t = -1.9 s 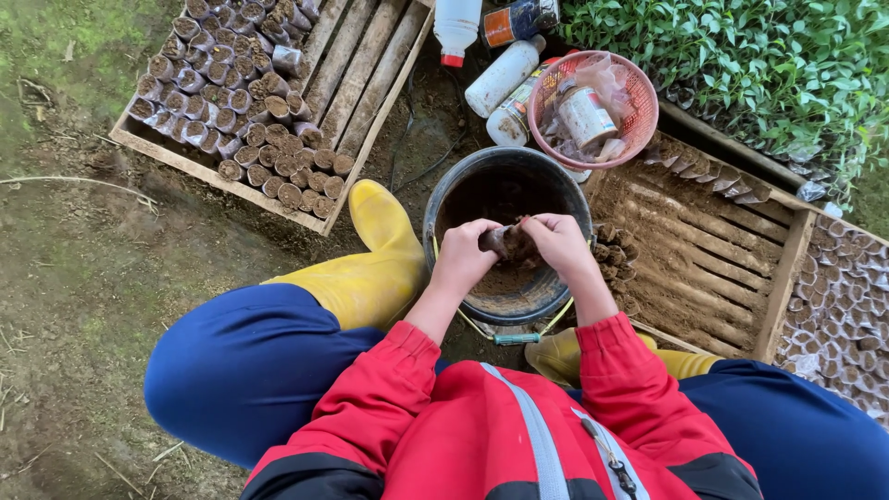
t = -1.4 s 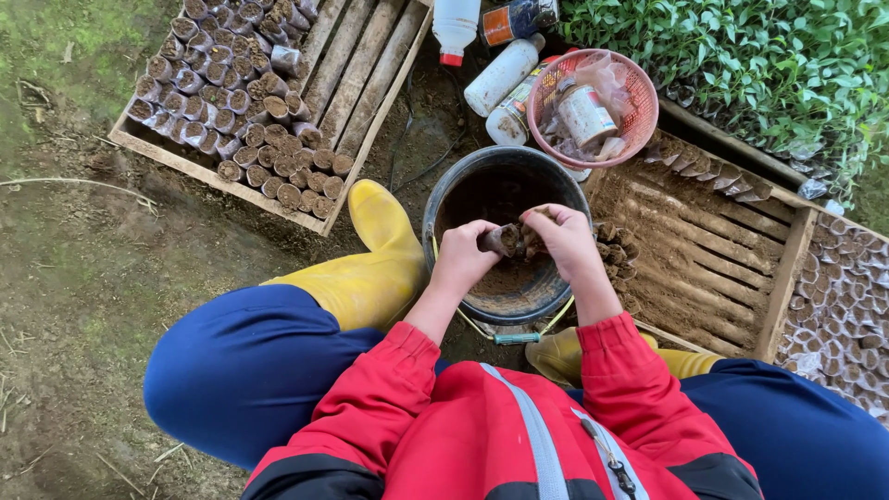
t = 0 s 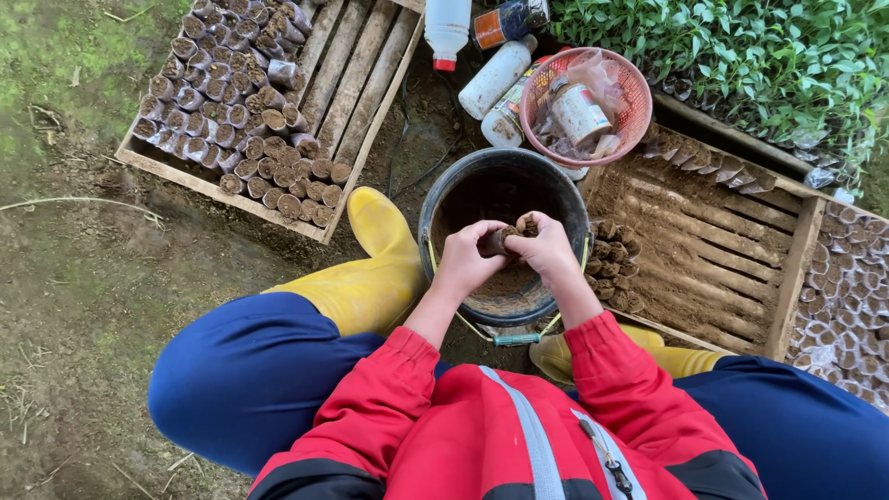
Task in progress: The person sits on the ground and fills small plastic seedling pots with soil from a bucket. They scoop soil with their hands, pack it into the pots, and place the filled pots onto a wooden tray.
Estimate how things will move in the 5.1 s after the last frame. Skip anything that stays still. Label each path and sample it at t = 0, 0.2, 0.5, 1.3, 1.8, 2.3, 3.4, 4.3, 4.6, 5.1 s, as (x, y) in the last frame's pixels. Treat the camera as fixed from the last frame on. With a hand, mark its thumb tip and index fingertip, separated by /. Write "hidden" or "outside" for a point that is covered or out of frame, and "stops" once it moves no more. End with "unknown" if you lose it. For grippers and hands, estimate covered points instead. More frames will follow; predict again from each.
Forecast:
small plastic seedling pot: (499, 242) (498, 243) (500, 240) (494, 241) (483, 237) (487, 228) (485, 231) (514, 253) (622, 261) (647, 278)
left hand: (506, 259)/(508, 229) (504, 260)/(507, 228) (502, 257)/(503, 227) (507, 254)/(504, 230) (498, 249)/(493, 220) (500, 245)/(493, 218) (492, 244)/(482, 220) (500, 264)/(500, 217) (530, 256)/(545, 220) (577, 273)/(600, 271)
right hand: (502, 242)/(516, 232) (503, 241)/(516, 231) (516, 224)/(527, 218) (551, 198)/(517, 216) (521, 251)/(482, 209) (503, 274)/(507, 265) (528, 250)/(494, 190) (514, 266)/(503, 234) (591, 272)/(585, 243) (620, 288)/(627, 269)

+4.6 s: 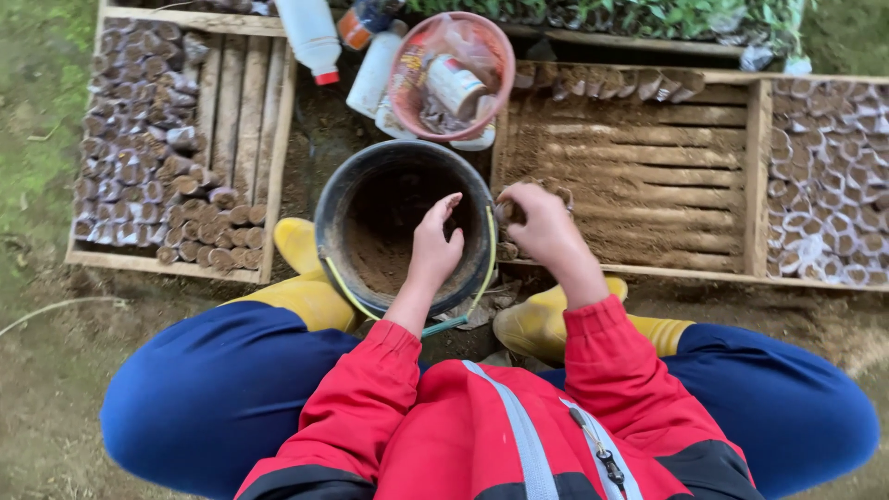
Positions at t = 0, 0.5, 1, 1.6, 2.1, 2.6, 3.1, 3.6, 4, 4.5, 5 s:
small plastic seedling pot: (511, 212) (598, 211) (583, 218) (566, 196) stops
small plastic seedling pot: hidden (448, 222) (448, 222) (448, 222) (448, 222) (438, 207) (409, 219) (393, 222) (356, 196) (397, 215) (416, 234)
left hand: (458, 232)/(461, 192) (514, 232)/(534, 222) (515, 235)/(537, 230) (442, 181)/(437, 166) (396, 228)/(395, 212) (415, 230)/(415, 210) (417, 213)/(413, 213) (390, 224)/(399, 221) (350, 203)/(361, 191) (397, 214)/(398, 214) (415, 237)/(424, 227)
right hand: (515, 229)/(499, 203) (587, 229)/(588, 207) (573, 239)/(574, 220) (578, 191)/(577, 175) (466, 218)/(467, 200) (446, 216)/(449, 186) (425, 215)/(398, 194) (422, 221)/(395, 198) (408, 230)/(390, 207) (444, 291)/(445, 280) (446, 199)/(447, 211)

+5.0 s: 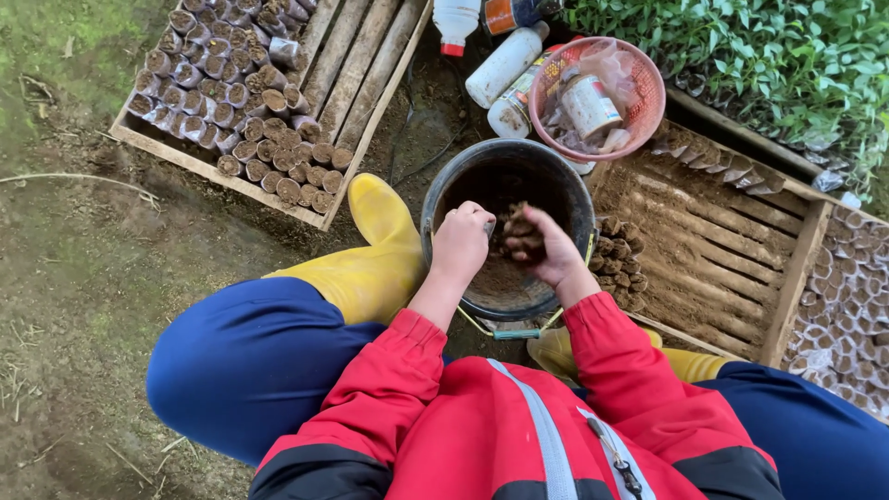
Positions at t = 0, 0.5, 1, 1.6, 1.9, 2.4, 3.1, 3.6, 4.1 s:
small plastic seedling pot: (489, 229) (507, 250) (508, 247) (506, 238) (502, 234) (506, 228) (512, 238) (514, 237) (507, 234)
left hand: (480, 231)/(493, 224) (492, 243)/(500, 240) (499, 253)/(503, 241) (508, 250)/(515, 236) (505, 243)/(513, 225) (510, 242)/(522, 212) (508, 250)/(523, 225) (504, 251)/(523, 226) (510, 240)/(519, 219)
right hand: (527, 206)/(520, 217) (561, 184)/(546, 208) (560, 184)/(545, 218) (557, 187)/(543, 202) (510, 230)/(521, 217) (509, 235)/(523, 227) (559, 175)/(554, 201) (563, 176)/(555, 199) (508, 230)/(523, 220)

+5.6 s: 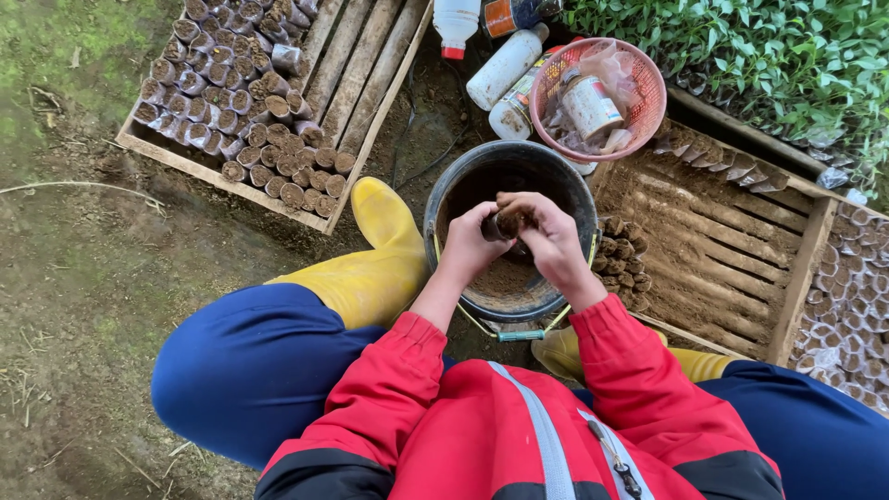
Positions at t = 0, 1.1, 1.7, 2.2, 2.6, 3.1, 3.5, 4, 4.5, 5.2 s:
small plastic seedling pot: (496, 228) (493, 221) (493, 220) (494, 223) (511, 235) (652, 259) (640, 294) (621, 302) (611, 305) (658, 318)
left hand: (509, 241)/(508, 214) (504, 239)/(503, 207) (505, 236)/(501, 205) (497, 233)/(490, 189) (504, 242)/(496, 186) (576, 258)/(599, 218) (602, 264)/(629, 251) (601, 262)/(627, 257) (584, 246)/(611, 240) (524, 223)/(539, 205)
right hand: (516, 222)/(503, 212) (496, 289)/(488, 282) (517, 229)/(509, 200) (523, 241)/(502, 178) (518, 253)/(503, 216) (643, 272)/(646, 243) (628, 302)/(635, 289) (616, 313)/(623, 298) (621, 312)/(620, 297) (568, 236)/(563, 224)

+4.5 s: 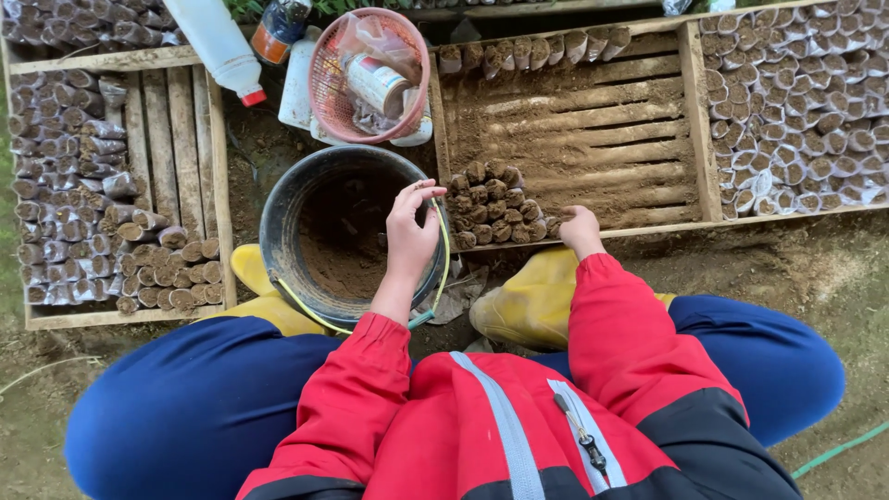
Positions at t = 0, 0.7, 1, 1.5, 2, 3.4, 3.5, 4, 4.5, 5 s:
small plastic seedling pot: (386, 240) (386, 240) (378, 239) (364, 238) (368, 239) (360, 250) (356, 251) (352, 236) stops
left hand: (432, 210)/(447, 193) (366, 221)/(366, 199) (366, 247)/(365, 223) (370, 241)/(371, 229) (376, 240)/(368, 226) (364, 242)/(365, 243) (361, 243)/(362, 243) (365, 244)/(364, 245) (364, 252)/(376, 239) (369, 244)/(373, 236)
right hand: (568, 228)/(562, 212) (420, 207)/(404, 201) (413, 269)/(403, 262) (394, 237)/(381, 230) (392, 242)/(386, 219) (392, 245)/(365, 232) (395, 241)/(372, 228) (383, 236)/(385, 230) (389, 234)/(389, 236) (380, 240)/(383, 244)

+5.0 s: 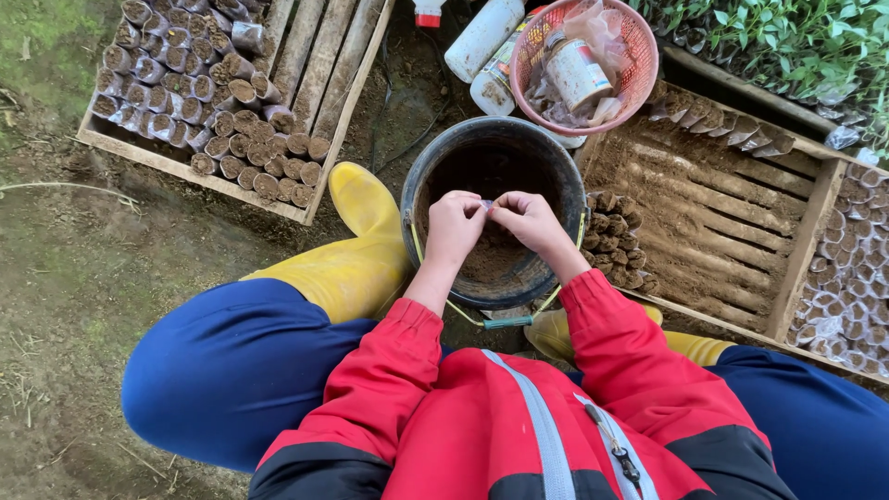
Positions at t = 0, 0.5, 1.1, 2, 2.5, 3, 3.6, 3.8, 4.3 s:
small plastic seedling pot: (488, 204) (479, 198) (476, 201) (481, 204) (480, 204) (490, 224) stops
left hand: (480, 211)/(487, 205) (473, 203)/(475, 199) (468, 207)/(478, 205) (466, 215)/(481, 205) (467, 212)/(478, 208) (477, 228)/(488, 220) (485, 233)/(486, 220) stops
right hand: (494, 213)/(492, 217) (501, 237)/(516, 216) (474, 246)/(472, 236) (471, 211)/(481, 212) (479, 210)/(488, 214) (531, 151)/(523, 176) (535, 155)/(529, 192) (532, 157)/(527, 196) (532, 159)/(526, 199)

